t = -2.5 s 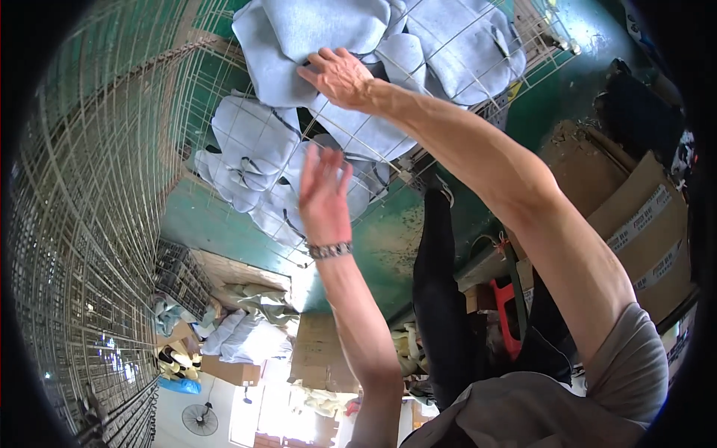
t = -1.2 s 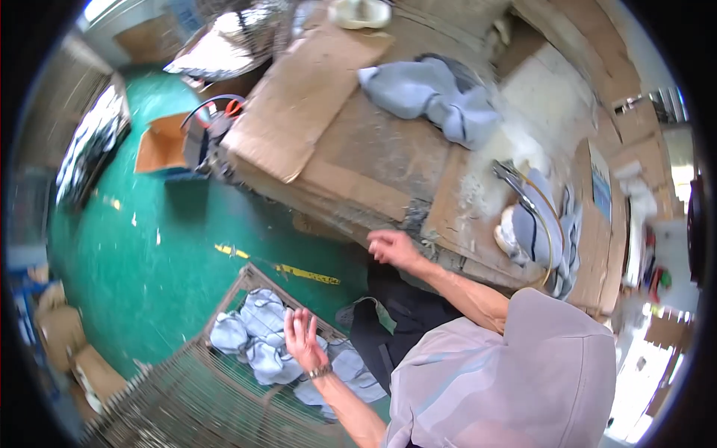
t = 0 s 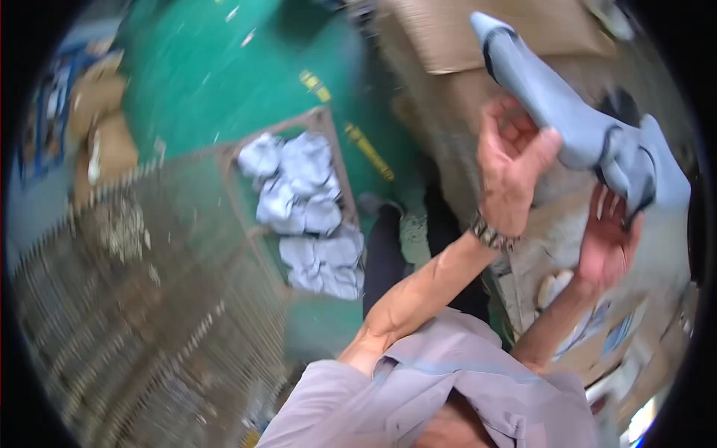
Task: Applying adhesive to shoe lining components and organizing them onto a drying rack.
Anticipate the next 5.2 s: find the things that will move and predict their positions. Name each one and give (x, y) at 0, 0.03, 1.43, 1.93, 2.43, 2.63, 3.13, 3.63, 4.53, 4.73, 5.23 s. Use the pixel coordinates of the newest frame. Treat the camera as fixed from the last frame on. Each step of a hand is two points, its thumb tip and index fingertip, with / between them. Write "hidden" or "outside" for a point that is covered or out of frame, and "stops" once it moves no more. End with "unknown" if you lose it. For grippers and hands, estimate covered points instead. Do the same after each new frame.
pair of grey shoe linings: (555, 106) (510, 105) (292, 214) (289, 219) (286, 205) stops
grey shoe lining: (656, 166) (640, 152) (298, 166) stops
pair of grey shoe linings: hidden hidden hidden hidden hidden hidden (559, 329) (559, 329) (571, 370) (567, 391) (487, 431)
grey shoe lining: hidden hidden hidden hidden hidden hidden (540, 353) (540, 353) (560, 392) (558, 399) (554, 398)
left hand: (536, 126)/(502, 89) (500, 139)/(461, 101) (321, 218)/(327, 222) (320, 232)/(332, 227) (335, 276)/(339, 270) (327, 293)/(330, 283) (402, 344)/(418, 335) (535, 347)/(535, 333) (564, 375)/(567, 366) (559, 397)/(564, 389) (477, 436)/(474, 430)
right hand: (627, 201)/(621, 183) (620, 200)/(612, 176) (306, 186)/(306, 193) (301, 212)/(309, 207) (341, 232)/(346, 234) (380, 258)/(382, 259) (466, 323)/(462, 321) (521, 354)/(513, 345) (554, 403)/(552, 400) (557, 409)/(558, 406) (549, 421)/(559, 412)

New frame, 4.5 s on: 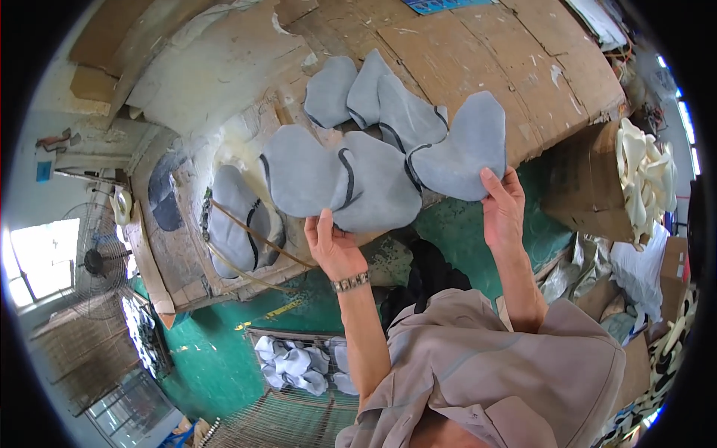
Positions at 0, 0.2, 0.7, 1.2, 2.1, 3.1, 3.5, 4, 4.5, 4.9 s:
pair of grey shoe linings: (339, 179) (308, 222) (252, 412) (342, 431) (381, 391) stops
grey shoe lining: (465, 151) (454, 170) (285, 282) (296, 390) (354, 377) (346, 383) stops
left hand: (324, 213)/(313, 207) (292, 261)/(280, 248) (280, 415)/(270, 409) (356, 431)/(357, 427) (387, 387)/(386, 384) (388, 359)/(389, 351) (374, 398)/(371, 394) (342, 417)/(338, 406) (312, 200)/(312, 190) (342, 114)/(321, 128)
right hand: (488, 171)/(493, 168) (483, 173)/(486, 161) (300, 313)/(283, 279) (294, 409)/(293, 403) (341, 387)/(335, 378) (362, 388)/(369, 384) (334, 349)/(339, 345) (360, 311)/(367, 307) (426, 159)/(424, 166) (424, 145)/(422, 148)

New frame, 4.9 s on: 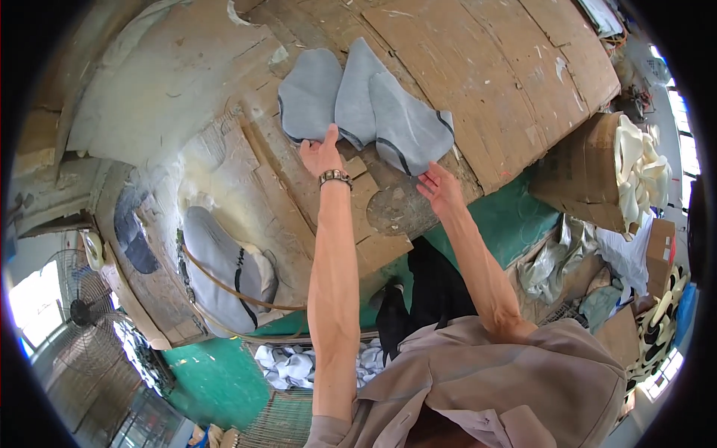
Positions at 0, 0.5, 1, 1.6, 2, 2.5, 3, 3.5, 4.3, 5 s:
pair of grey shoe linings: (330, 95) (331, 88) (143, 224) (334, 437) (377, 420) (374, 351) (381, 352) (380, 355) stops
grey shoe lining: (410, 127) (418, 110) (366, 131) (300, 421) (321, 417) (339, 350) (342, 355) stops
left hand: (332, 127)/(305, 142) (332, 117)/(306, 127) (170, 312)/(142, 304) (344, 438)/(352, 439) (379, 421)/(392, 420) (378, 347)/(390, 344) (382, 349)/(395, 343) (385, 357)/(394, 347) (376, 401)/(376, 395) (384, 373)/(382, 370)
right hand: (433, 161)/(429, 163) (442, 133)/(442, 128) (490, 250)/(437, 185) (295, 435)/(290, 428) (316, 427)/(312, 420) (344, 349)/(334, 342) (370, 370)/(372, 363) (381, 357)/(384, 351) (330, 363)/(333, 357) (318, 332)/(317, 327)

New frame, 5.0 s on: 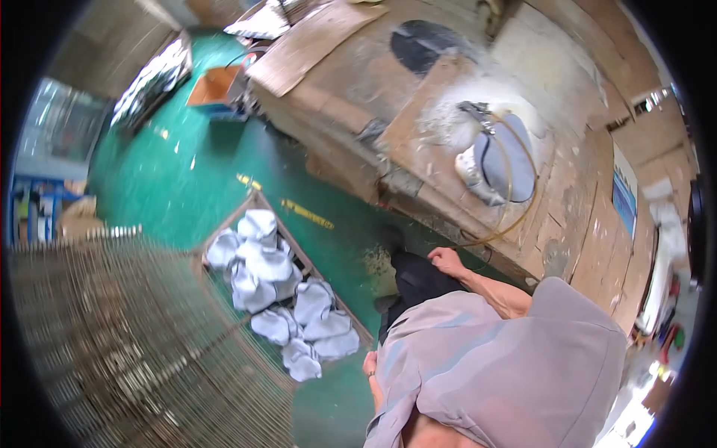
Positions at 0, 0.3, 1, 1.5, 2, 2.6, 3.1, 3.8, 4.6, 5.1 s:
metal glue spray gun with hose: (476, 113) (476, 113) (499, 112) (541, 101) (574, 273) (553, 351) (533, 357) (528, 368) (551, 390) (580, 372)
left hand: (372, 347)/(367, 343) (328, 305)/(325, 302) (312, 278)/(310, 277) (317, 259)/(314, 256) (333, 292)/(332, 289) (501, 216)/(530, 189) (514, 168)/(522, 147) (491, 183)/(529, 158) (445, 216)/(449, 190) (328, 284)/(328, 282)
right hand: (432, 258)/(430, 255) (418, 198)/(414, 194) (505, 125)/(507, 115) (536, 126)/(545, 115) (570, 289)/(569, 289) (545, 373)/(567, 350) (525, 374)/(552, 350) (519, 383)/(552, 363) (540, 408)/(574, 371) (561, 391)/(595, 350)

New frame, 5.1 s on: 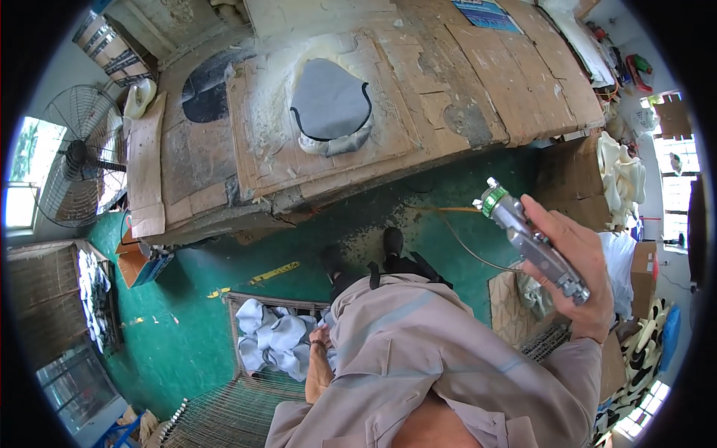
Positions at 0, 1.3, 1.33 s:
metal glue spray gun with hose: (531, 241) (390, 309) (383, 310)
left hand: (327, 317)/(326, 315) (297, 289)/(300, 285) (299, 289)/(301, 285)
right hand: (526, 278)/(529, 201) (387, 335)/(393, 248) (377, 337)/(383, 247)

